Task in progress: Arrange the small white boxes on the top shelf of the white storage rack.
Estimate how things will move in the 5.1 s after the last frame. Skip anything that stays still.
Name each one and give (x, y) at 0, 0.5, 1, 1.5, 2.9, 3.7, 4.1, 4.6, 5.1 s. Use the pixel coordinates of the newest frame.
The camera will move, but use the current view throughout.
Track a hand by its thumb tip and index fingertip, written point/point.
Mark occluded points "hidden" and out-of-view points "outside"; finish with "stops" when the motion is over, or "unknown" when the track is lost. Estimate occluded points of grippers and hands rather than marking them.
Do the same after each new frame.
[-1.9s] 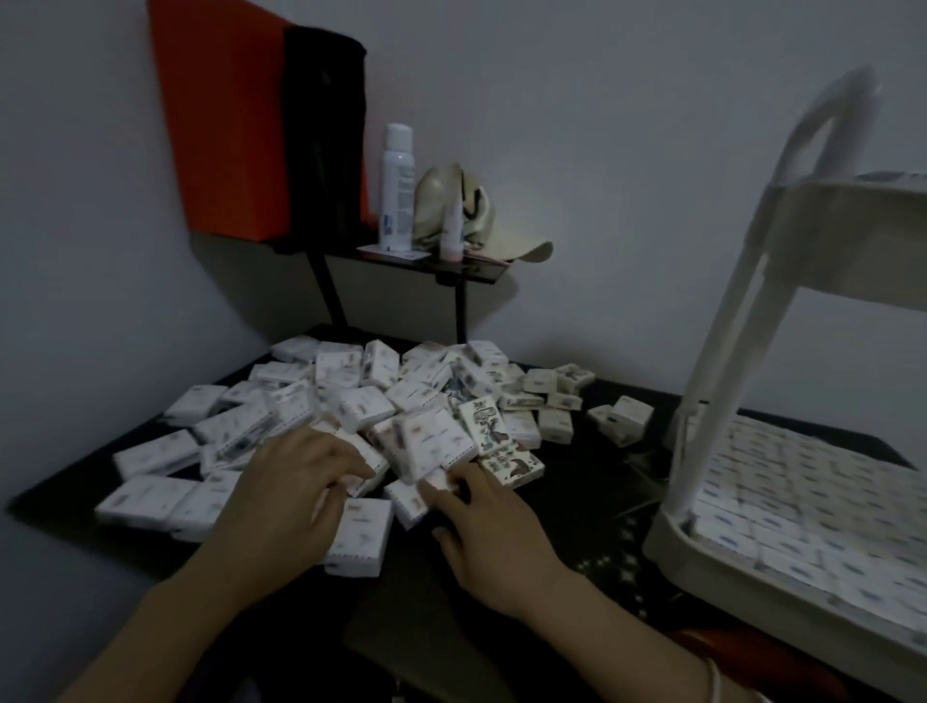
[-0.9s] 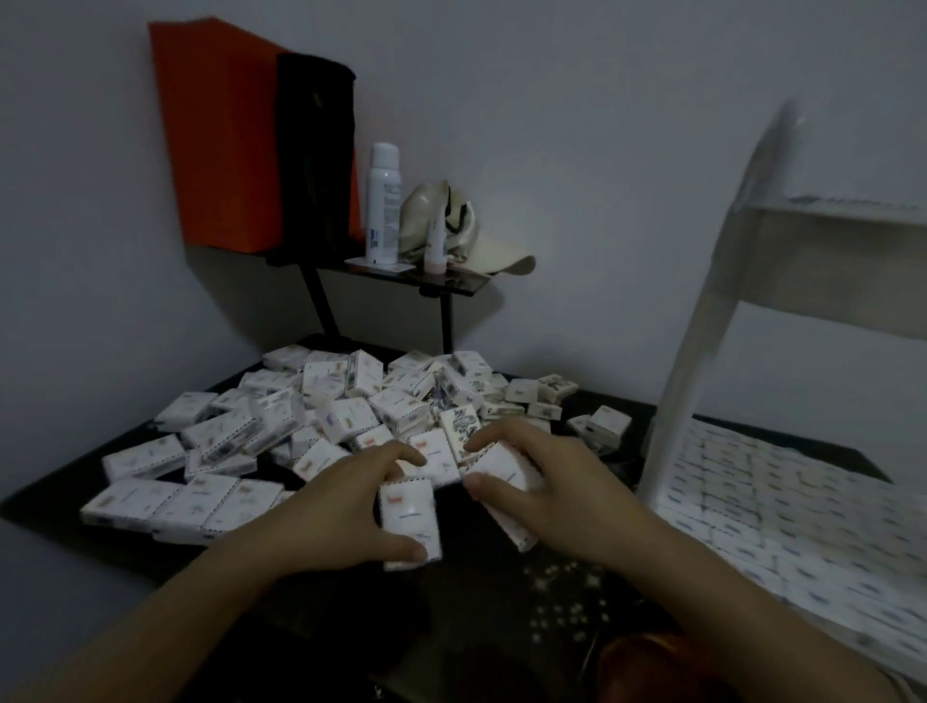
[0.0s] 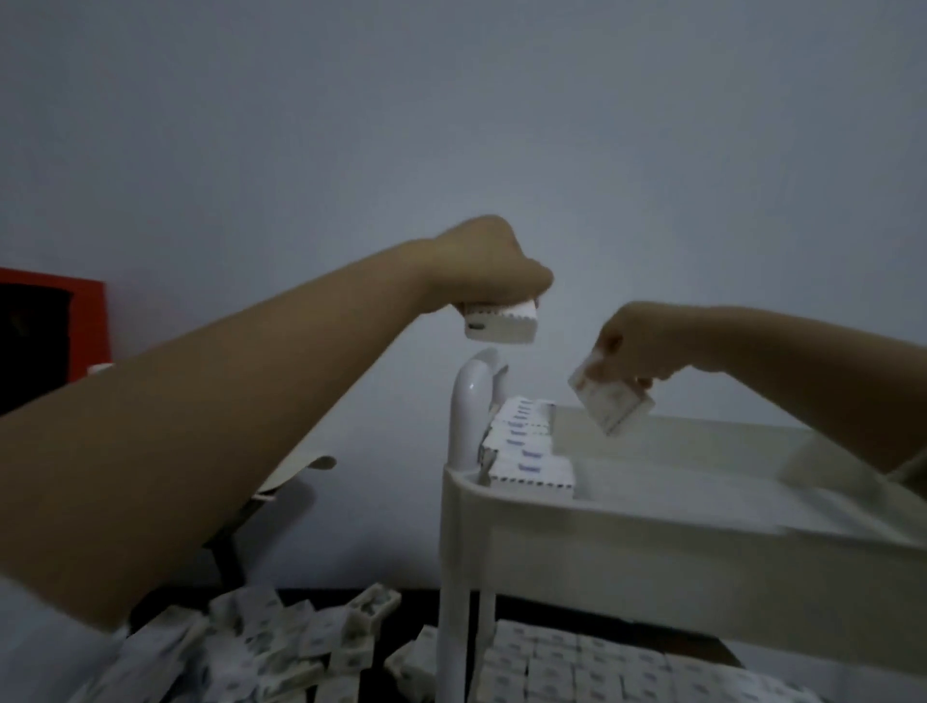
small white box: (501, 319) (515, 362) (520, 378) (521, 375) (604, 364) (603, 486) (622, 491) stops
small white box: (608, 394) (584, 428) (574, 428) (568, 418) hidden hidden hidden hidden hidden
small white box: (422, 655) (422, 655) (422, 655) (422, 655) (422, 655) (422, 655) (422, 655) (422, 655) outside
left hand: (537, 283)/(527, 302) (552, 371)/(552, 369) (557, 387)/(546, 385) (564, 388)/(549, 386) (612, 344)/(629, 279) (552, 374)/(581, 330) (428, 433)/(455, 369) outside/(257, 697) outside
right hand: (585, 368)/(604, 374) (571, 408)/(591, 397) (554, 406)/(572, 397) (552, 393)/(567, 384) (626, 386)/(593, 369) (611, 467)/(588, 476) (635, 409)/(619, 350) (321, 685)/(365, 616) (373, 680)/(405, 653)

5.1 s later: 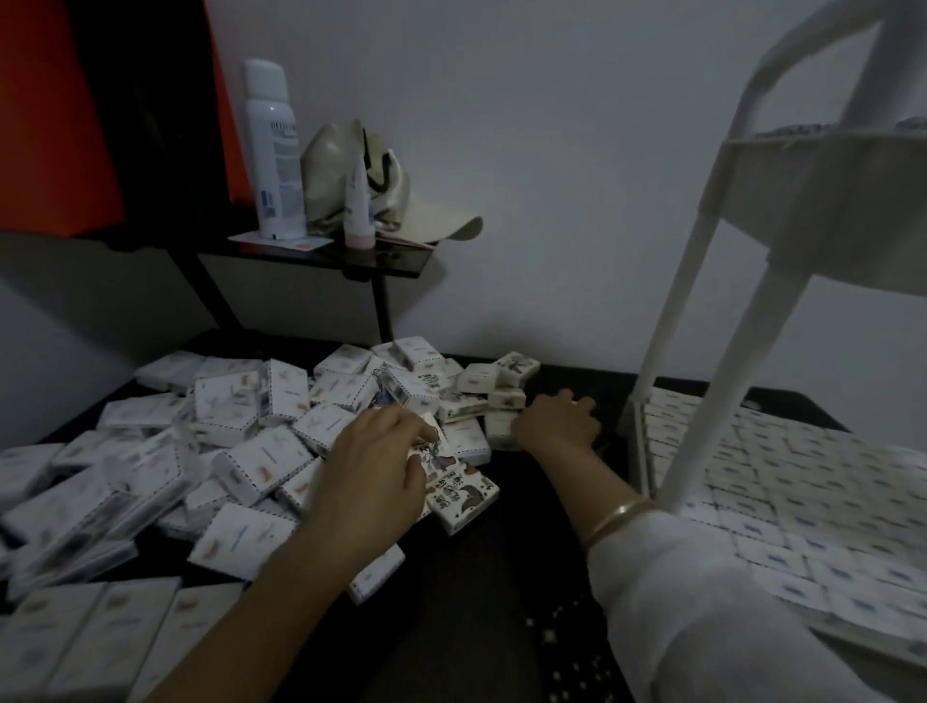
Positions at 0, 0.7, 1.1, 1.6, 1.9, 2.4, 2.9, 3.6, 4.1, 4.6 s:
small white box: (375, 573) (376, 575) (436, 574) (865, 435) outside outside outside hidden hidden hidden
small white box: (575, 458) (521, 545) (587, 590) outside outside outside outside hidden hidden hidden
small white box: hidden (572, 461) (572, 461) (572, 461) (572, 461) (572, 461) (572, 461) (572, 461) (547, 471) (520, 483)
left hand: (412, 451)/(438, 438) (363, 577)/(329, 534) (427, 559)/(429, 496) (732, 373)/(814, 338) outside outside outside outside (382, 479)/(377, 446) (402, 537)/(378, 470)
right hand: (527, 421)/(547, 407) (488, 562)/(508, 463) (500, 658)/(534, 488) outside outside outside outside outside (522, 476)/(557, 414) (516, 495)/(540, 436)

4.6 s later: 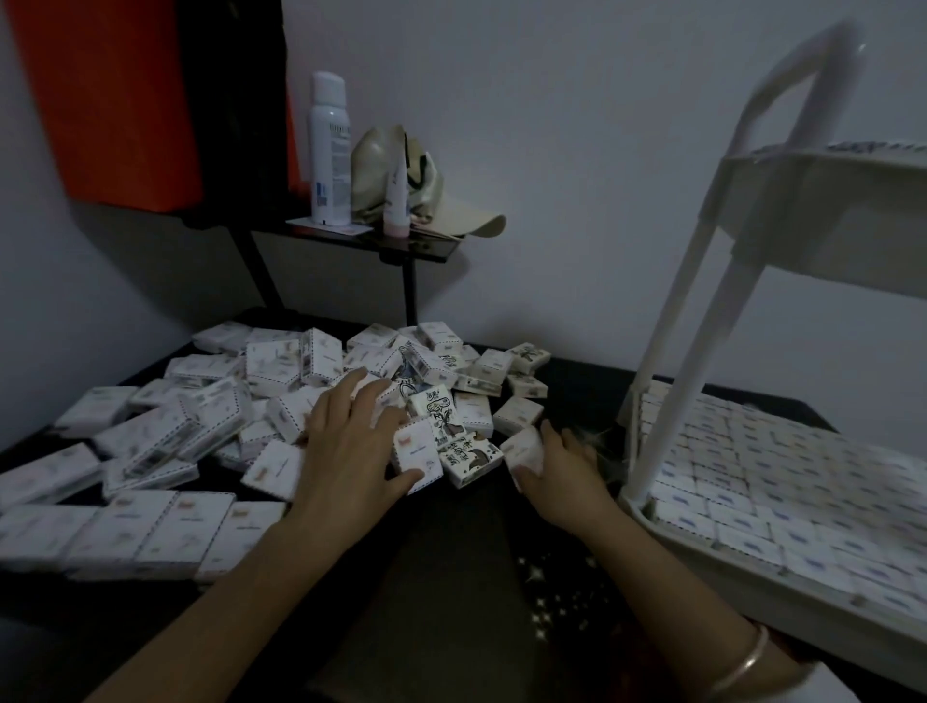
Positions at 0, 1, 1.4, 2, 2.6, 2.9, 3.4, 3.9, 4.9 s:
small white box: (417, 452) (720, 214) outside outside (894, 154) hidden hidden hidden hidden
small white box: (523, 452) outside outside outside hidden hidden hidden hidden hidden
small white box: (277, 470) (277, 470) (277, 470) (277, 470) (277, 470) (277, 470) (277, 470) (293, 473) (462, 407)
small white box: hidden hidden hidden hidden hidden hidden (416, 443) (356, 453) (603, 383)
left hand: (416, 486)/(399, 428) (753, 195)/(725, 157) outside outside (918, 139)/(921, 124) (879, 87)/(869, 121) (450, 326)/(468, 327) (295, 490)/(262, 454) (467, 426)/(461, 377)
right hand: (518, 463)/(544, 414) outside outside outside/(915, 171) outside outside (532, 401)/(477, 377) (359, 462)/(356, 434) (574, 370)/(567, 340)

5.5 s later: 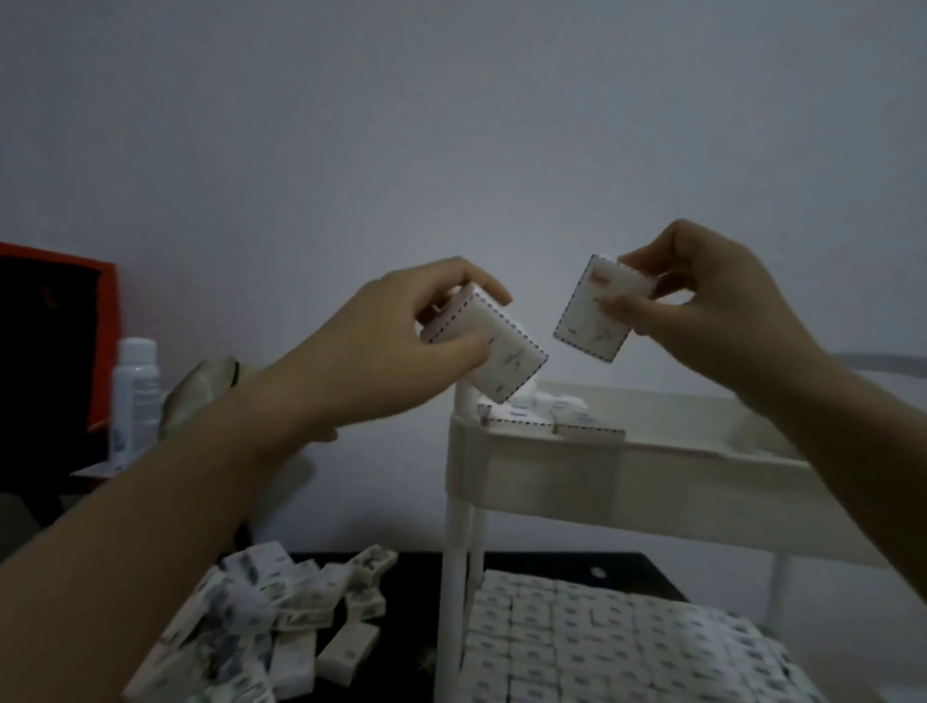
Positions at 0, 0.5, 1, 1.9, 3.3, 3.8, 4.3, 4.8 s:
small white box: (487, 342) (556, 303) (565, 337) (562, 380) hidden hidden hidden hidden
small white box: (603, 307) (571, 376) (561, 392) hidden hidden hidden hidden hidden
small white box: hidden hidden hidden hidden outside outside (86, 657) (452, 297)
small white box: hidden hidden hidden hidden outside outside (272, 571) (556, 343)
left hand: (483, 336)/(516, 308) (547, 295)/(557, 264) (568, 329)/(575, 297) (559, 385)/(571, 365) outside outside (191, 623)/(217, 546) (454, 274)/(485, 254)
right hand: (597, 294)/(623, 281) (563, 378)/(568, 364) (579, 385)/(543, 389) (606, 381)/(580, 376) outside/(28, 689) outside/(54, 667) (244, 551)/(245, 522) (555, 342)/(549, 250)

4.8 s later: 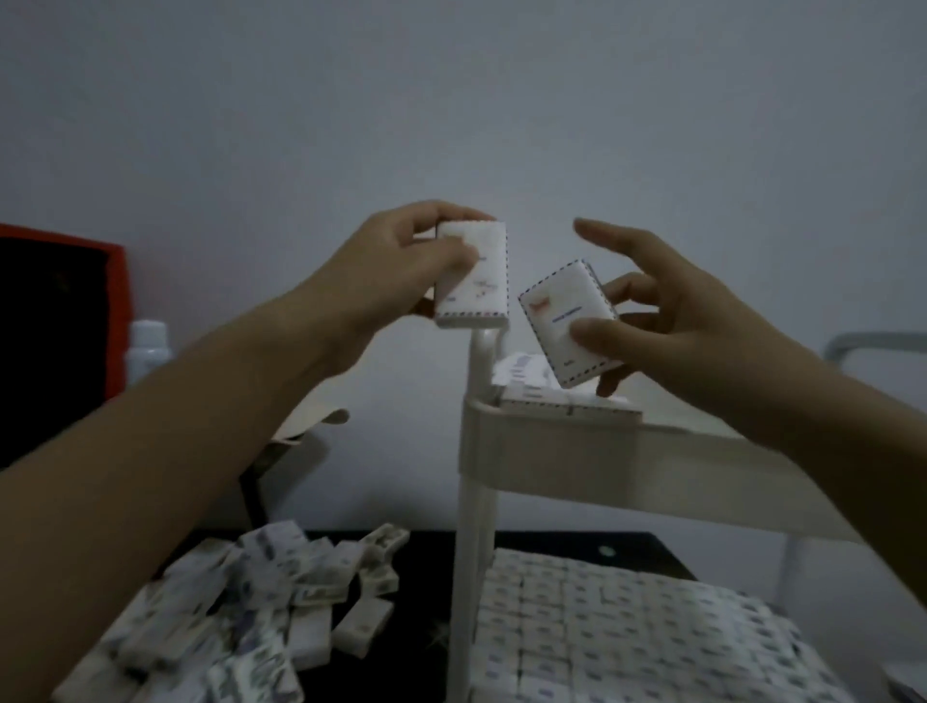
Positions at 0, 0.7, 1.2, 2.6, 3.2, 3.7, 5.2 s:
small white box: (471, 272) (581, 309) (573, 362) hidden hidden hidden hidden
small white box: (574, 322) (679, 334) (651, 309) (572, 374) hidden hidden hidden
small white box: hidden hidden hidden hidden hidden outside (242, 591)
small white box: hidden hidden hidden hidden hidden (191, 647) (343, 547)
left hand: (467, 251)/(500, 230) (588, 300)/(591, 283) (574, 365)/(586, 347) (491, 267)/(528, 272) (350, 421)/(391, 419) outside (243, 610)/(279, 522)
right hand: (573, 321)/(566, 225) (673, 339)/(682, 322) (631, 309)/(634, 269) (556, 357)/(568, 377) (425, 397)/(428, 402) (206, 645)/(189, 602) (329, 596)/(314, 497)

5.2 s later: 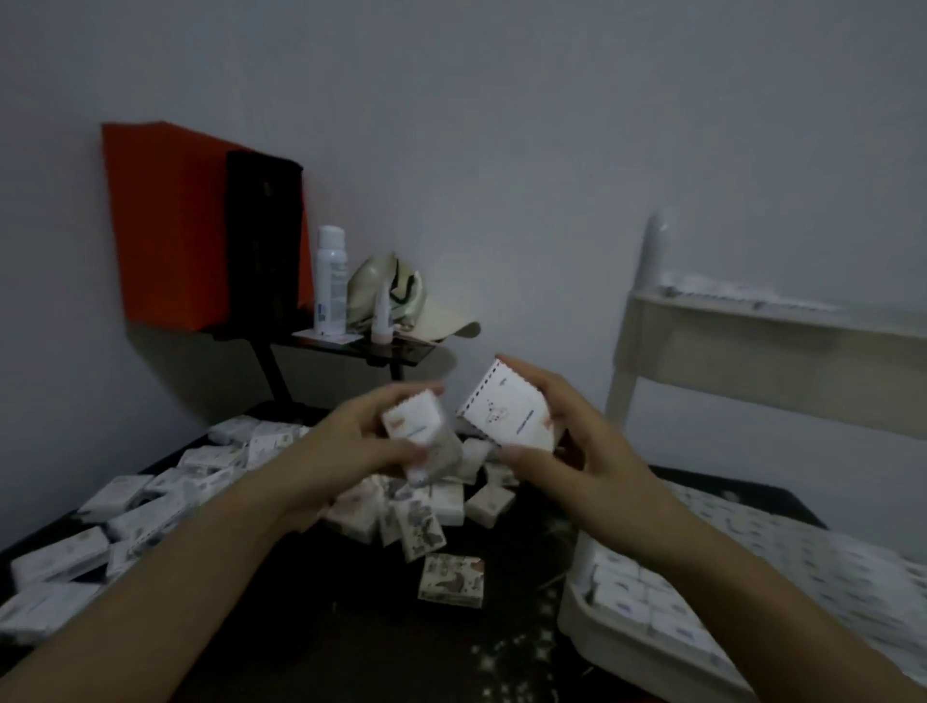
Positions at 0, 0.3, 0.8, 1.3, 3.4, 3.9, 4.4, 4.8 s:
small white box: (423, 435) (596, 209) (774, 182) (747, 256) hidden hidden hidden hidden
small white box: (508, 410) (729, 247) (915, 213) (860, 243) (726, 285) (726, 285) hidden hidden
left hand: (424, 449)/(451, 388) (582, 211)/(631, 148) (768, 170)/(801, 138) (759, 241)/(782, 229) unknown
right hand: (506, 437)/(498, 356) (767, 263)/(750, 177) outside/(920, 179) (864, 228)/(836, 170) unknown

